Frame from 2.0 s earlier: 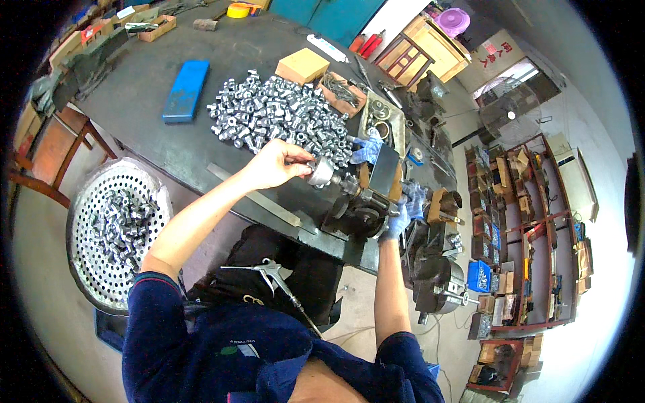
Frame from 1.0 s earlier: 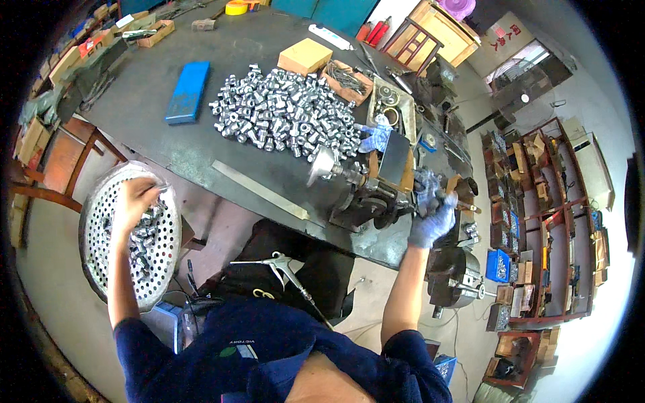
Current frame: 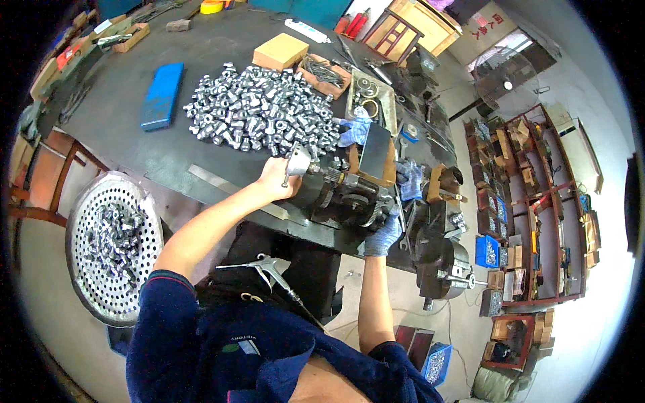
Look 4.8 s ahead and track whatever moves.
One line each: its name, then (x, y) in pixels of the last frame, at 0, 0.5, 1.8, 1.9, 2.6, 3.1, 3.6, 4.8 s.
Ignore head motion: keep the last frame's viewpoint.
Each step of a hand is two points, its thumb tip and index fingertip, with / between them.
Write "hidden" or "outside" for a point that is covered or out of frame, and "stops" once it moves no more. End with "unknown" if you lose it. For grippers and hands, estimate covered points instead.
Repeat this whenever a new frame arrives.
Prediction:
silver air blow gun: (266, 267) (266, 267) (266, 267) (266, 267) (266, 267) (266, 267) (321, 223) (330, 115)
small metal fitting: hidden (271, 169) (286, 155) (286, 155) (281, 153) (160, 190) (134, 189) hidden
left hand: (298, 177)/(296, 174) (277, 175)/(272, 172) (282, 165)/(289, 150) (284, 163)/(289, 151) (285, 142)/(276, 163) (154, 180)/(155, 197) (131, 193)/(128, 185) (275, 122)/(276, 109)
right hand: (396, 207)/(387, 205) (397, 204)/(389, 199) (397, 187)/(387, 184) (396, 195)/(385, 194) (426, 218)/(412, 216) (271, 278)/(279, 273) (332, 254)/(327, 208) (335, 136)/(338, 132)

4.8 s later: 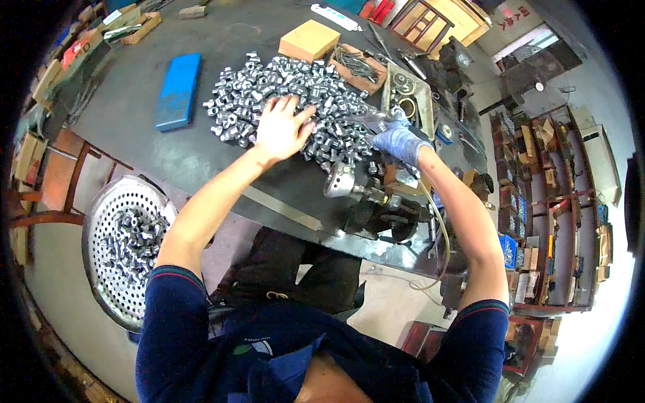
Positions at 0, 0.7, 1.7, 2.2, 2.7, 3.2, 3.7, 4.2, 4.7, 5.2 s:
silver air blow gun: (375, 122) (362, 117) (341, 105) (252, 83) (316, 93) (376, 124) (404, 153) (409, 152) (362, 122) (348, 113)
pile of metal fittings: (290, 105) (283, 115) (280, 124) (284, 123) (283, 120) (284, 118) (284, 119) (284, 128) stops
left hand: (312, 124)/(313, 108) (290, 166)/(298, 155) (220, 140)/(217, 131) (228, 129)/(220, 122) (234, 133)/(224, 124) (311, 168)/(304, 140) (319, 199)/(325, 175) (276, 188)/(266, 160) (297, 173)/(288, 150) (254, 152)/(242, 136)
right hand: (376, 143)/(379, 137) (370, 136)/(378, 140) (346, 130)/(360, 131) (259, 107)/(284, 97) (331, 118)/(347, 108) (375, 148)/(384, 138) (407, 173)/(413, 168) (415, 171)/(427, 171) (373, 150)/(386, 144) (366, 144)/(371, 133)

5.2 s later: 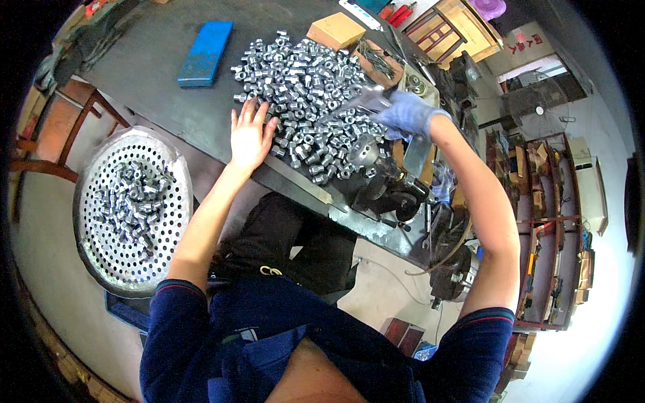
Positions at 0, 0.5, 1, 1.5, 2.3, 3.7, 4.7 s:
silver air blow gun: (371, 100) (430, 152) (381, 110) (413, 123) (330, 243) (288, 255) (288, 255)
small metal fitting: hidden hidden hidden hidden hidden (254, 130) (353, 143)
left hand: (276, 120)/(267, 104) (277, 122)/(268, 108) (273, 119)/(266, 109) (276, 120)/(268, 111) (272, 116)/(267, 108) (248, 138)/(252, 129) (352, 138)/(352, 139)
right hand: (383, 130)/(388, 121) (432, 170)/(441, 169) (385, 134)/(394, 130) (413, 142)/(430, 141) (325, 261)/(326, 243) (325, 274)/(325, 272) (437, 212)/(427, 208)

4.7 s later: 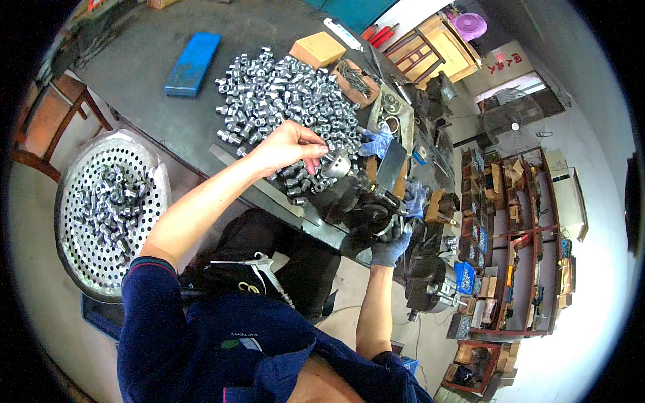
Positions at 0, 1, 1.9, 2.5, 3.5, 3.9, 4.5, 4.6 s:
left hand: (327, 151)/(328, 152) (328, 150)/(325, 157) (327, 151)/(326, 158) (328, 152)/(329, 156) (328, 153)/(329, 155) (329, 142)/(322, 162) (323, 163)/(331, 154) (320, 164)/(330, 153)
right hand: (411, 226)/(401, 222) (422, 232)/(410, 234) (428, 233)/(416, 234) (424, 232)/(415, 233) (423, 232)/(413, 233) (421, 232)/(410, 234) (440, 225)/(426, 227) (446, 215)/(431, 218)

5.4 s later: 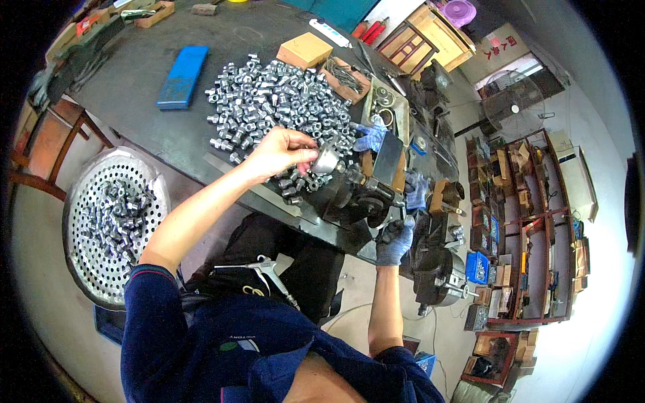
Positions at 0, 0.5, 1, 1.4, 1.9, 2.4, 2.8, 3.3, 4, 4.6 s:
small metal fitting: (313, 156) (313, 153) (285, 150) (111, 194) hidden hidden hidden hidden hidden hidden
small metal fitting: hidden hidden hidden hidden (226, 136) (284, 149) (318, 155) (315, 153) (311, 156) (343, 216)
left hand: (318, 153)/(318, 154) (316, 137)/(309, 159) (285, 136)/(277, 156) (115, 188)/(111, 199) (217, 149)/(223, 136) (281, 146)/(282, 137) (314, 153)/(316, 147) (310, 161)/(317, 146) (300, 150)/(308, 154) (325, 197)/(350, 223)
right hand: (412, 219)/(401, 221) (445, 192)/(433, 190) (415, 186)/(413, 183) (441, 221)/(427, 226) (408, 215)/(400, 218) (409, 218)/(401, 213) (410, 219)/(400, 222) (445, 211)/(429, 217) (428, 191)/(425, 188) (346, 255)/(352, 228)

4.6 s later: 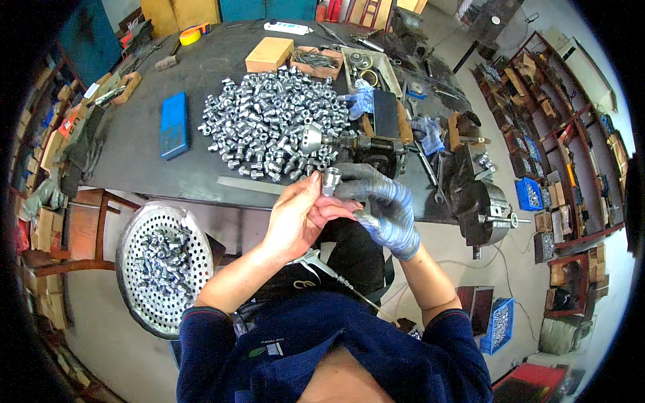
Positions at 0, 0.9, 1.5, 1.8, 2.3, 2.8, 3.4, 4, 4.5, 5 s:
hand-cranked spindle with drill chuck: (361, 144) (361, 144) (361, 144) (361, 144) (361, 144) (361, 144) (367, 145) (375, 147) (355, 145) (360, 143)
small metal fitting: (330, 182) (366, 207) (482, 165) hidden hidden hidden hidden hidden hidden hidden
small metal fitting: hidden hidden hidden hidden hidden (229, 159) (304, 135) stops
left hand: (308, 173)/(343, 187) (347, 188)/(354, 209) (278, 173)/(287, 179) (239, 164)/(245, 164) (230, 172)/(230, 160) (227, 174)/(230, 164) (297, 133)/(301, 133) (304, 145)/(304, 135) (301, 148)/(302, 133) (304, 143)/(306, 134)
right hand: (346, 217)/(339, 190) (370, 238)/(376, 222) (478, 169)/(484, 168) (480, 167)/(484, 166) (486, 171)/(488, 166) (433, 187)/(433, 184) (433, 125)/(424, 121) (420, 148)/(408, 147) (453, 129)/(437, 137) (446, 121)/(435, 127)

